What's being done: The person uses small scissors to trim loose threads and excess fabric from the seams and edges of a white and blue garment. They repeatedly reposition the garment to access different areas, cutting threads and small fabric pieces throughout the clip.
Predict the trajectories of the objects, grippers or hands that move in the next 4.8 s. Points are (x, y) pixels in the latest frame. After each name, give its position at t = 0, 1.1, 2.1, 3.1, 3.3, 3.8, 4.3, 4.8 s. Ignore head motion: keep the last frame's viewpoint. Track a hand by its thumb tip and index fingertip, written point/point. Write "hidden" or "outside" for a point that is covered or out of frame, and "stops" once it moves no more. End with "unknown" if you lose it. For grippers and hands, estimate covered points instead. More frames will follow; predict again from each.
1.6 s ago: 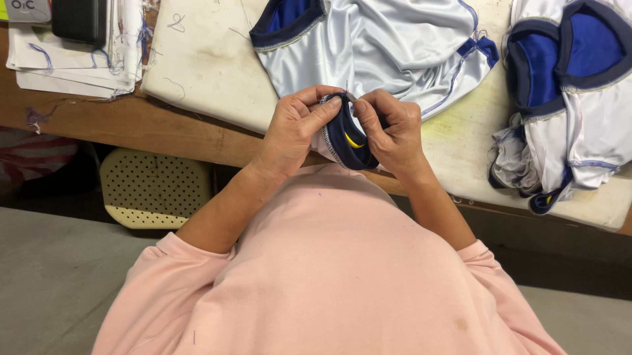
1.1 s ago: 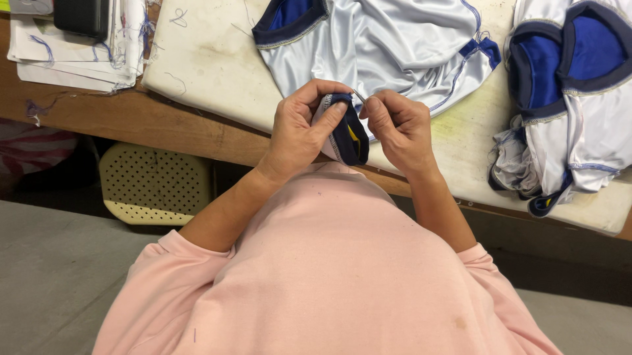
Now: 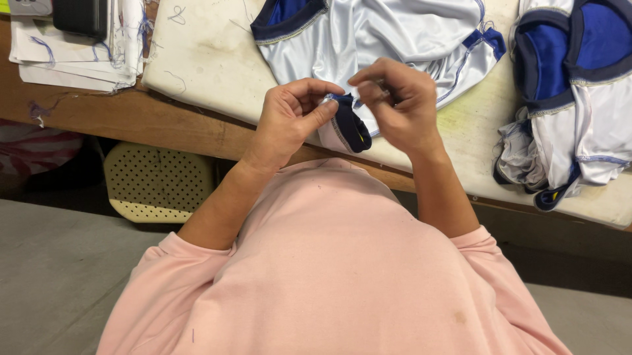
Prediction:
white jersey with blue trim: (370, 47) (374, 48) (370, 44) (299, 57) (297, 56) (302, 55) (304, 57) (307, 61)
small dark thread snips: (383, 91) (373, 107) (402, 82) (413, 102) (432, 110) (441, 100) (429, 122) (439, 89)
left hand: (336, 107)/(341, 94) (343, 102)/(344, 90) (337, 107)/(345, 90) (387, 111)/(392, 92) (404, 108)/(404, 100) (388, 126)/(378, 124) (388, 133)/(385, 103) (395, 130)/(401, 116)
right hand: (361, 81)/(358, 86) (364, 99)/(365, 113) (398, 86)/(384, 95) (396, 107)/(405, 105) (410, 113)/(412, 108) (411, 103)/(415, 107) (393, 120)/(401, 116) (408, 93)/(416, 97)

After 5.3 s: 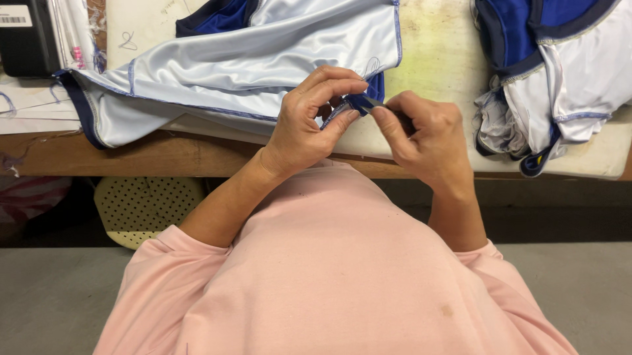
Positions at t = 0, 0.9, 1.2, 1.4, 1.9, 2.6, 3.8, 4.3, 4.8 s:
small dark thread snips: (389, 111) (392, 114) (393, 92) (403, 87) (398, 104) (371, 128) (372, 120) (382, 96) (395, 87)
left hand: (357, 115)/(365, 91) (358, 117)/(370, 90) (362, 129)/(370, 88) (357, 136)/(355, 79) (356, 108)/(353, 102) (348, 84)/(342, 86) (353, 90)/(347, 94) (346, 89)/(343, 91) (353, 119)/(347, 76)
right hand: (379, 107)/(389, 113) (373, 106)/(381, 116) (378, 103)/(378, 89) (379, 99)/(376, 96) (372, 108)/(380, 112) (381, 109)/(356, 133) (376, 102)/(361, 122) (364, 99)/(367, 104) (375, 90)/(370, 95)

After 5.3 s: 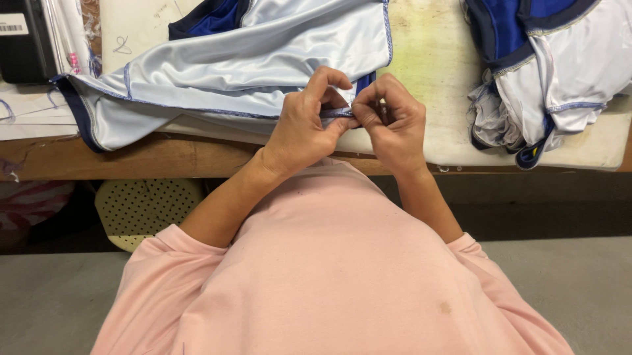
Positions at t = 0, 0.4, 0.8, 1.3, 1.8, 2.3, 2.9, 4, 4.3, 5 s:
white jersey with blue trim: (247, 64) (245, 66) (251, 78) (251, 63) (251, 62) (243, 65) (240, 67) (242, 65) (241, 68) (234, 69)
small dark thread snips: (384, 110) (384, 73) (389, 76) (375, 109) (394, 87) (397, 123) (408, 74) (378, 130) (397, 98) (398, 85)
left hand: (353, 120)/(345, 95) (345, 112)/(341, 98) (341, 106)/(354, 86) (347, 108)/(361, 83) (338, 124)/(344, 95) (324, 106)/(329, 99) (341, 128)/(358, 115) (330, 107)/(335, 91) (338, 116)/(335, 78) (339, 129)/(351, 106)
right hand: (353, 106)/(360, 106) (361, 90)/(363, 90) (374, 62)/(373, 60) (360, 108)/(364, 109) (367, 93)/(371, 98) (367, 117)/(372, 113) (376, 82)/(377, 88) (363, 124)/(374, 132) (378, 105)/(380, 86) (377, 76)/(381, 72)

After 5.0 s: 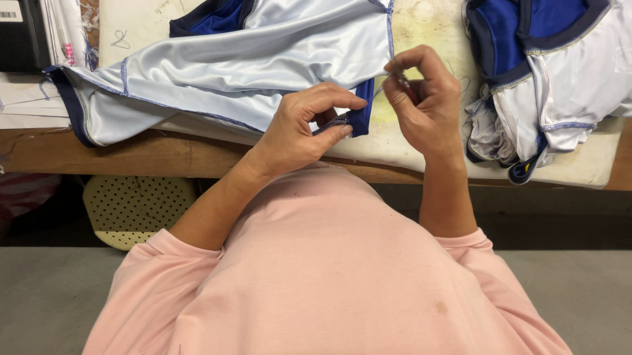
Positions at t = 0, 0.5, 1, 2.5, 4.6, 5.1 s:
white jersey with blue trim: (247, 65) (246, 67) (248, 68) (246, 66) hidden (368, 45)
small dark thread snips: (409, 89) (381, 117) (384, 121) (380, 115) hidden (519, 5)
left hand: (348, 130)/(362, 108) (349, 119)/(365, 83) (357, 123)/(372, 88) (351, 116)/(350, 109) unknown
right hand: (388, 79)/(392, 75) (368, 118)/(379, 116) (364, 114)/(371, 113) (371, 111)/(381, 117) unknown

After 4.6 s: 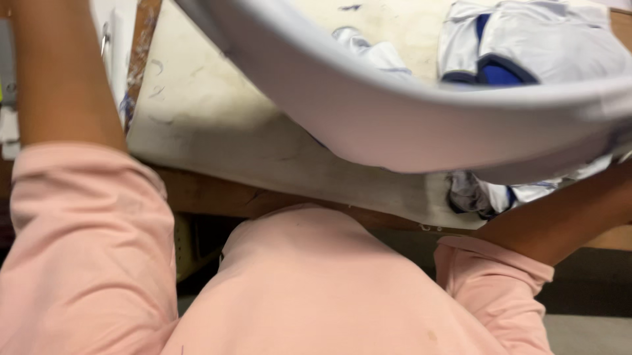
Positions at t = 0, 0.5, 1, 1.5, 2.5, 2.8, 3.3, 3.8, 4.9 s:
white jersey with blue trim: hidden (358, 98) (353, 93) (339, 92) (342, 93) (343, 92) (332, 93) (307, 95) (316, 82)
small dark thread snips: hidden (478, 82) (426, 93) (345, 144) (342, 141) (340, 132) (356, 126) (481, 126) (377, 114)

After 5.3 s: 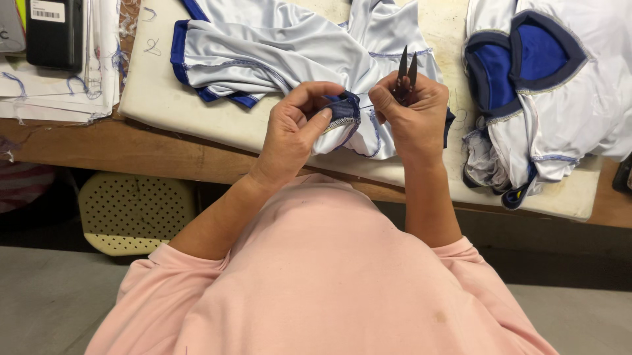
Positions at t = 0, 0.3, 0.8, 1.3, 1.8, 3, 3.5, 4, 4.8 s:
small dark thread snips: (405, 81) (402, 80) (419, 68) (366, 133) (367, 134) (369, 130) (369, 119) (377, 126) (373, 124)
left hand: (334, 115)/(340, 92) (352, 131)/(347, 121) (341, 126)/(362, 106) (346, 136)/(368, 112) (347, 136)/(369, 113) (353, 123)/(342, 73) (355, 122)/(347, 75) (354, 122)/(349, 83) (346, 113)/(345, 74)
right hand: (370, 88)/(375, 94) (375, 93)/(377, 98) (410, 79)/(394, 88) (372, 122)/(365, 142) (374, 122)/(368, 139) (379, 128)/(362, 146) (368, 121)/(364, 129) (366, 120)/(367, 126) (363, 117)/(371, 125)

